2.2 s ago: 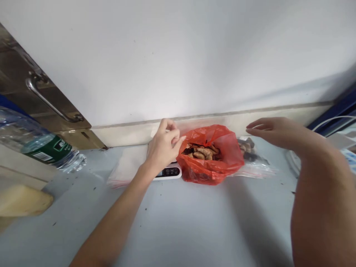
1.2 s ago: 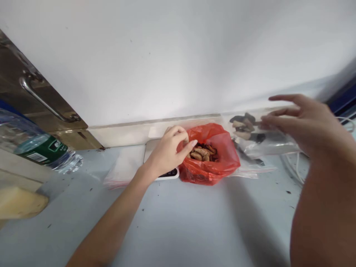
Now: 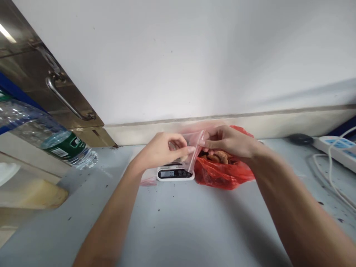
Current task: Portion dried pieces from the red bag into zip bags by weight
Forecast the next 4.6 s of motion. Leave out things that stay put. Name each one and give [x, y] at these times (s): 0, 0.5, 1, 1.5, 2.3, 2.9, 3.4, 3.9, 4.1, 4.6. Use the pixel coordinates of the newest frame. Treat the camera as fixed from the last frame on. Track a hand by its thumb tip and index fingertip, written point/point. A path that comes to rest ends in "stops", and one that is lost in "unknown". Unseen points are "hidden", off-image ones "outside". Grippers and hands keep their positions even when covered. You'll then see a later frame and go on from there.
clear zip bag: [184, 148] [183, 147] [182, 144] [188, 149] [212, 127] [216, 124] [201, 133] [225, 131] [233, 109] [231, 109]
left hand: [191, 147]/[186, 152] [179, 146]/[180, 153] [183, 138]/[185, 146] [185, 134]/[186, 144] [202, 113]/[197, 114] [190, 109]/[185, 112] [187, 120]/[180, 116] [212, 135]/[209, 134] [207, 136]/[209, 130] [214, 139]/[209, 134]
right hand: [193, 151]/[207, 152] [189, 151]/[209, 154] [190, 150]/[189, 156] [193, 148]/[193, 151] unknown

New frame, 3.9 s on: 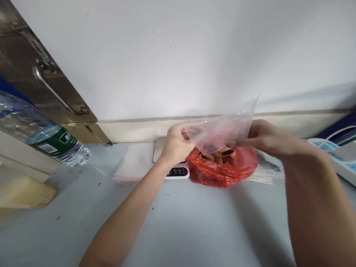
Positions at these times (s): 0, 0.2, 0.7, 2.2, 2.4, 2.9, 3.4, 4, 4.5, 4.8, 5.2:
clear zip bag: [221, 130] [230, 108] [228, 108] [137, 162] [137, 162] [135, 168] [134, 163] stops
clear zip bag: [267, 165] [267, 165] [267, 165] [267, 165] [267, 165] [267, 165] [268, 162] [269, 160] [286, 140] [287, 137] [262, 139]
red plastic bag of dried pieces: [222, 161] [222, 161] [222, 161] [222, 161] [222, 161] [222, 161] [222, 161] [222, 161] [220, 156] [215, 156] [218, 159]
left hand: [208, 134]/[205, 133] [203, 135]/[206, 129] [210, 138]/[205, 133] [131, 154]/[128, 150] [130, 159]/[136, 148] [142, 158]/[148, 156] [147, 152]/[151, 145] [216, 156]/[232, 157] [232, 154]/[232, 160] [205, 140]/[204, 143] [208, 118]/[210, 130]
right hand: [224, 146]/[235, 143] [226, 136]/[239, 137] [227, 138]/[243, 137] [131, 183]/[133, 183] [134, 182]/[134, 183] [140, 189]/[131, 180] [200, 157]/[197, 166] [254, 146]/[266, 147] [272, 135]/[285, 133] [272, 130]/[284, 128] [255, 122]/[253, 117]

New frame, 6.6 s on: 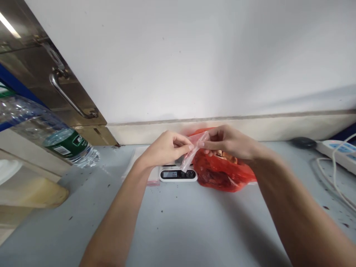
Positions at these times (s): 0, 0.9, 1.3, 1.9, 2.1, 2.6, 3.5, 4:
clear zip bag: [188, 150] [202, 130] [209, 127] [229, 131] [228, 130] [229, 129] [231, 124] [210, 138]
left hand: [191, 150]/[188, 162] [182, 122]/[183, 118] [192, 118]/[190, 119] [218, 113]/[216, 111] [213, 115]/[212, 112] [210, 121]/[206, 114] [210, 129]/[196, 102] [191, 118]/[180, 121]
right hand: [192, 148]/[203, 155] [205, 146]/[199, 119] [245, 155]/[240, 160] [234, 142]/[232, 144] [237, 138]/[237, 141] [237, 130]/[242, 134] [247, 118]/[239, 120] [220, 133]/[234, 138]

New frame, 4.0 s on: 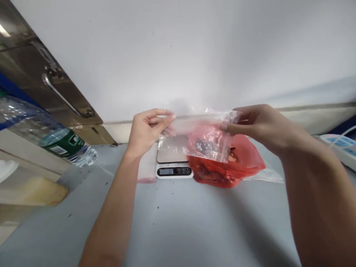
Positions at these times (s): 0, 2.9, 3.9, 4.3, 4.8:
clear zip bag: [199, 135] [134, 166] stops
clear zip bag: [270, 173] hidden [185, 142] [185, 148] [183, 145]
left hand: [183, 116]/[173, 119] [214, 142]/[207, 143] [170, 130]/[166, 125] [195, 150]/[190, 156] [191, 144]/[191, 156]

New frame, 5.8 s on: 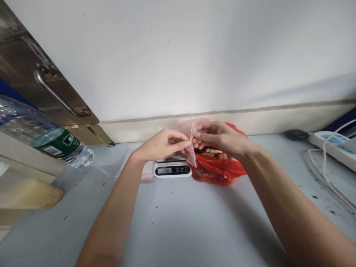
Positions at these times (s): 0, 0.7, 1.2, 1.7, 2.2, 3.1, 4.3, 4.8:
clear zip bag: [182, 142] [184, 145] [189, 138] [191, 124] [208, 118] [224, 121] [132, 162] [134, 165]
left hand: [192, 144]/[192, 154] [183, 143]/[178, 151] [184, 128]/[186, 138] [165, 111]/[169, 114] [190, 112]/[188, 111] [202, 115]/[193, 107] [129, 143]/[123, 148] [146, 157]/[150, 149]
right hand: [187, 137]/[192, 142] [191, 145]/[212, 146] [186, 142]/[194, 150] [195, 140]/[189, 102] [244, 139]/[241, 143] [234, 114]/[237, 118] [131, 185]/[129, 183] [138, 187]/[130, 185]

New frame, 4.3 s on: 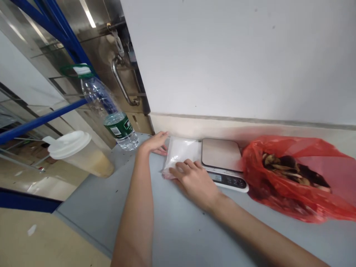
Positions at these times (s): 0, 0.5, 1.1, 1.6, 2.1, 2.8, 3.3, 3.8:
clear zip bag: [181, 156] [182, 159] [194, 158] stops
red plastic bag of dried pieces: [298, 178] [298, 178] [298, 178] [310, 177] [311, 169] [317, 166] stops
left hand: [177, 135]/[169, 139] [190, 154]/[193, 146] [217, 134]/[211, 135] [279, 158]/[263, 167] [282, 153]/[277, 143] [221, 162]/[224, 160] [222, 172]/[227, 173] [223, 174]/[228, 175]
right hand: [173, 178]/[170, 174] [181, 181]/[171, 177] [283, 161]/[269, 164] [293, 165]/[288, 172] [315, 132]/[297, 112] [271, 171]/[255, 158] [291, 173]/[274, 163] [288, 174]/[271, 167]

